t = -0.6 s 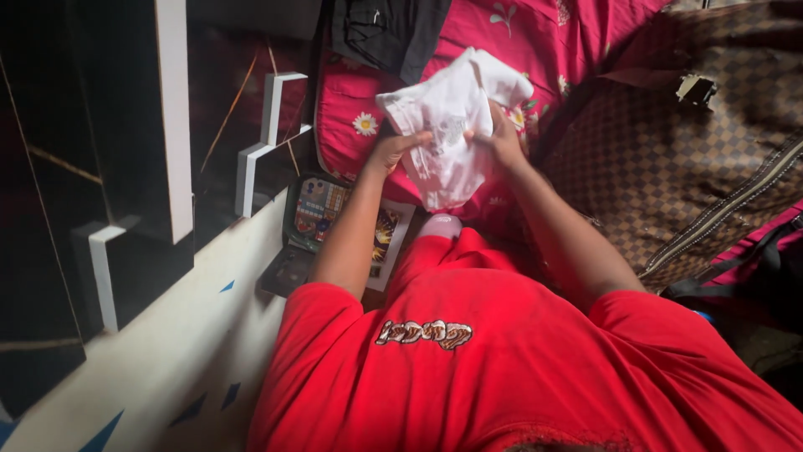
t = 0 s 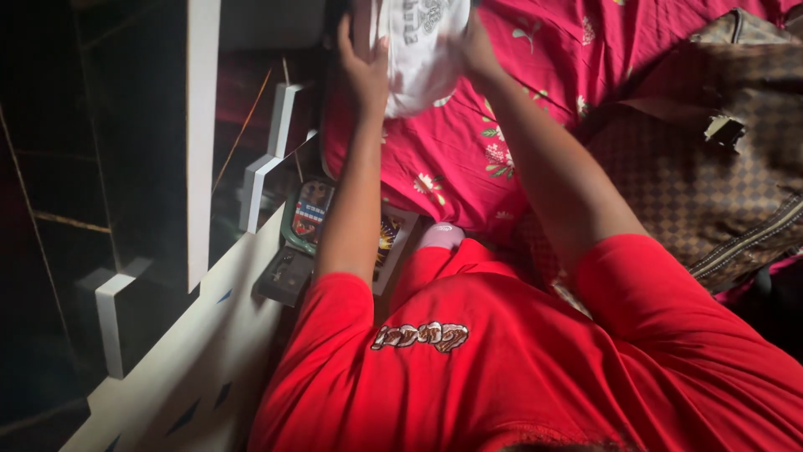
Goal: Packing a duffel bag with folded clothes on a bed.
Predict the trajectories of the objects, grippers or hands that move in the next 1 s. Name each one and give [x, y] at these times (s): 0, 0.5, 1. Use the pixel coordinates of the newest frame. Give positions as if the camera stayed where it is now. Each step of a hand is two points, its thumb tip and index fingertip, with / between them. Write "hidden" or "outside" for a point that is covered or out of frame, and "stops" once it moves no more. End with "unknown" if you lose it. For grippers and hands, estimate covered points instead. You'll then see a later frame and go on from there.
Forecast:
folded white printed shirt: [420, 48] [431, 66] [489, 184]
folded black garment: [341, 23] [357, 29] hidden
left hand: [394, 49]/[350, 23] [415, 45]/[380, 37] [462, 203]/[473, 170]
right hand: [443, 39]/[447, 21] [460, 56]/[469, 23] [553, 183]/[557, 166]

